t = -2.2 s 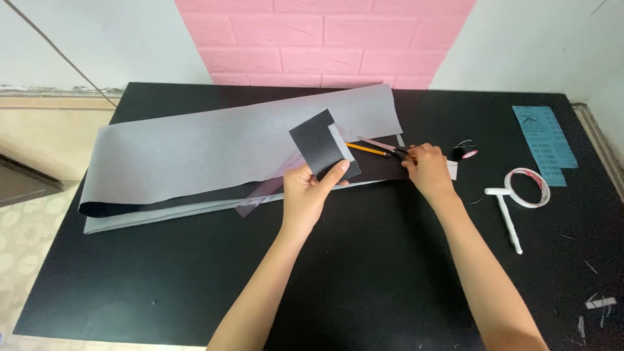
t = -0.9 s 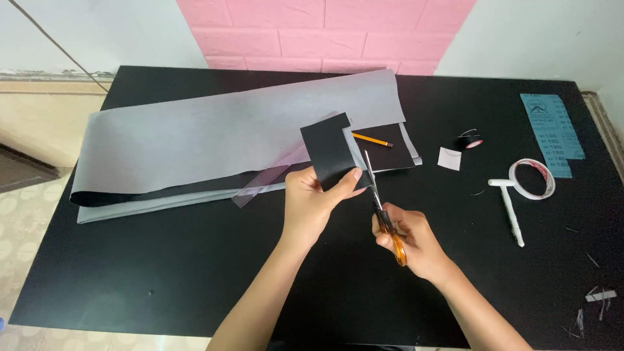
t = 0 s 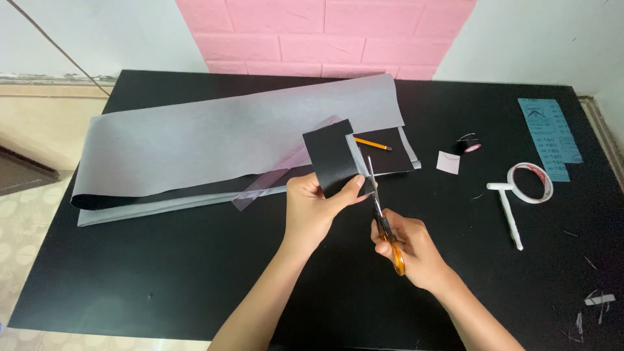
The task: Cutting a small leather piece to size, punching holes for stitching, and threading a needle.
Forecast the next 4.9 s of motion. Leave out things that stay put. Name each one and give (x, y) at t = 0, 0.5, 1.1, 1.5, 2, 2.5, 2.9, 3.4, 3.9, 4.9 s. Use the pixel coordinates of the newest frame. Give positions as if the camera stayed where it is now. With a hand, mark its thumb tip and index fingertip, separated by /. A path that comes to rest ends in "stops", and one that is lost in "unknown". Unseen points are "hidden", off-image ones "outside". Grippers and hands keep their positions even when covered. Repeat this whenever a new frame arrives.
orange-handled scissors: (379, 210) (382, 209) (383, 206) (384, 207) (384, 206) (383, 204) (384, 208) (385, 206) (386, 208) (391, 216)
left hand: (365, 182)/(366, 179) (366, 188)/(367, 181) (366, 185)/(366, 183) (373, 185)/(374, 181) (375, 186)/(375, 184) (371, 185)/(373, 182) (371, 185)/(370, 182) (373, 186)/(371, 181) (374, 186)/(374, 182) (372, 190)/(368, 193)
right hand: (370, 242)/(372, 246) (376, 241)/(375, 244) (381, 245)/(384, 246) (373, 242)/(383, 247) (374, 244)/(383, 248) (373, 239)/(382, 246) (379, 245)/(381, 252) (376, 246)/(386, 252) (377, 247)/(388, 253) (392, 260)/(392, 256)

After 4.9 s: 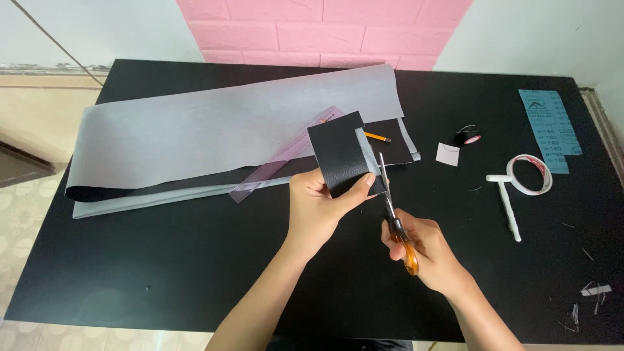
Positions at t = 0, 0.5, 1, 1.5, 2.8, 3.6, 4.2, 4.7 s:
left hand: (372, 181)/(368, 185) (372, 183)/(358, 198) (372, 181)/(363, 194) (374, 184)/(366, 192) (375, 182)/(368, 192) (375, 186)/(369, 191) (375, 186)/(360, 199) (374, 183)/(372, 183)

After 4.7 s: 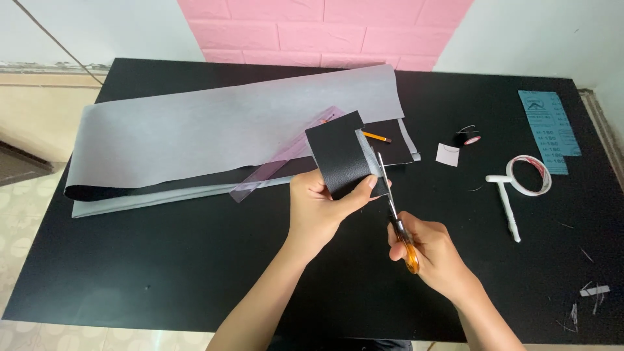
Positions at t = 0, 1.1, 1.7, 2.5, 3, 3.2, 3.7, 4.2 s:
orange-handled scissors: (392, 206) (443, 182) (443, 161) (442, 163) (390, 204) stops
left hand: (375, 182)/(374, 182) (369, 172)/(367, 168) (362, 185)/(357, 176) (366, 174)/(360, 164) (360, 173)/(351, 156) (361, 173)/(355, 154) (361, 173)/(355, 157) (361, 175)/(355, 160)
right hand: (392, 252)/(396, 250) (421, 220)/(417, 224) (386, 180)/(391, 185) (386, 183)/(389, 189) (379, 235)/(391, 243) stops

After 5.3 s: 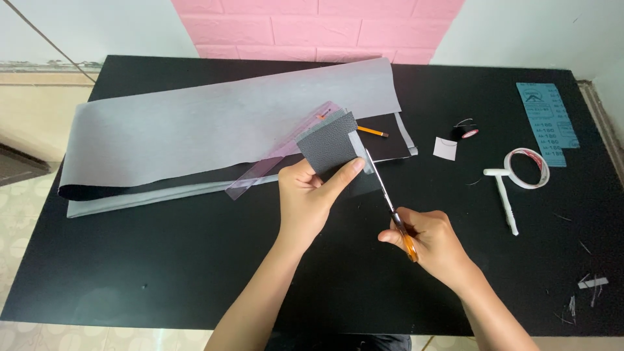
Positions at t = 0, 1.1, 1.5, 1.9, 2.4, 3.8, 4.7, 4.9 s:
small black leather piece with grey strip: (337, 154) (337, 155) (343, 157) (346, 159) (347, 159) (348, 160) (349, 164) (350, 166)
left hand: (357, 171)/(352, 156) (358, 168)/(353, 155) (368, 172)/(363, 164) (369, 174)/(364, 169) (374, 169)/(369, 168) (370, 174)/(365, 168) (375, 177)/(371, 168) (377, 177)/(371, 166)
right hand: (378, 231)/(392, 241) (378, 232)/(394, 244) (382, 240)/(397, 245) (381, 244)/(397, 247) (381, 246)/(397, 248) (378, 238)/(398, 249) (382, 244)/(399, 252) (382, 242)/(400, 251)

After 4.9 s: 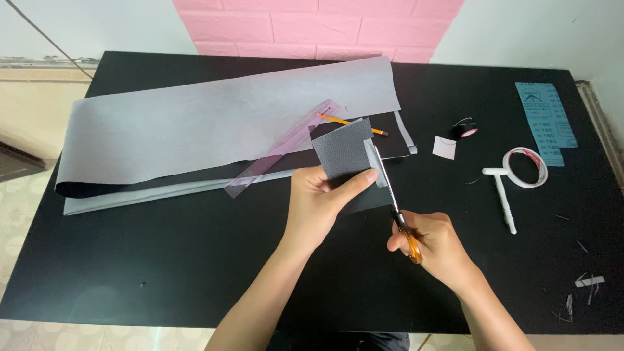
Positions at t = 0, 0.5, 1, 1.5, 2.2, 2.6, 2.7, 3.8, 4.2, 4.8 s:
small black leather piece with grey strip: (351, 164) (352, 164) (351, 163) (352, 167) (358, 180) (350, 183) (350, 184) (357, 192) (357, 190) (364, 196)
orange-handled scissors: (393, 199) (395, 198) (397, 198) (439, 169) (441, 184) (419, 186) (407, 197) (390, 217) (389, 214) (393, 209)
left hand: (378, 174)/(372, 164) (377, 178)/(371, 168) (376, 177)/(369, 164) (377, 172)/(371, 185) (349, 154)/(356, 165) (341, 152)/(348, 162) (342, 154)/(348, 163) (352, 166)/(355, 161) (351, 165)/(353, 159) (362, 161)/(367, 171)
right hand: (383, 240)/(400, 249) (382, 240)/(399, 249) (383, 241)/(397, 249) (382, 184)/(392, 198) (385, 199)/(394, 212) (385, 211)/(388, 230) (380, 222)/(388, 238) (372, 245)/(391, 255) (371, 246)/(390, 256) (372, 227)/(384, 248)

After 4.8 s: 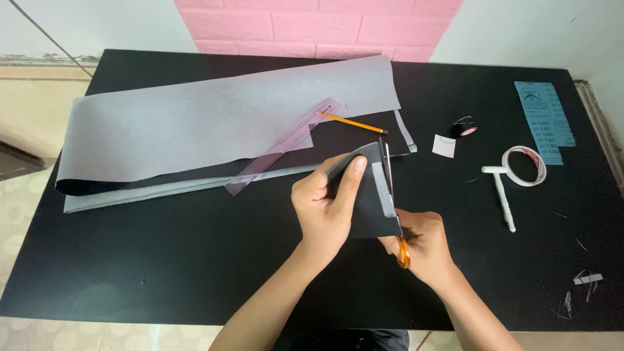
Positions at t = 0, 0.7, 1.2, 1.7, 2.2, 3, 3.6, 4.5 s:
small black leather piece with grey strip: (366, 193) (362, 176) (360, 173) (361, 174) (357, 175) (357, 164) (373, 162) (370, 168)
orange-handled scissors: (394, 207) (437, 164) (427, 171) (427, 172) (427, 174) (425, 162) (441, 159) (447, 150)
left hand: (363, 158)/(368, 168) (359, 151)/(362, 165) (363, 138)/(374, 154) (355, 139)/(364, 167) (342, 148)/(353, 177) (336, 138)/(350, 160) (354, 147)/(351, 141) (343, 149)/(337, 142)
right hand: (372, 224)/(385, 245) (400, 203)/(394, 202) (382, 199)/(394, 212) (380, 203)/(393, 209) (381, 205)/(392, 209) (376, 192)/(384, 198) (390, 180)/(402, 197) (395, 175)/(404, 184)

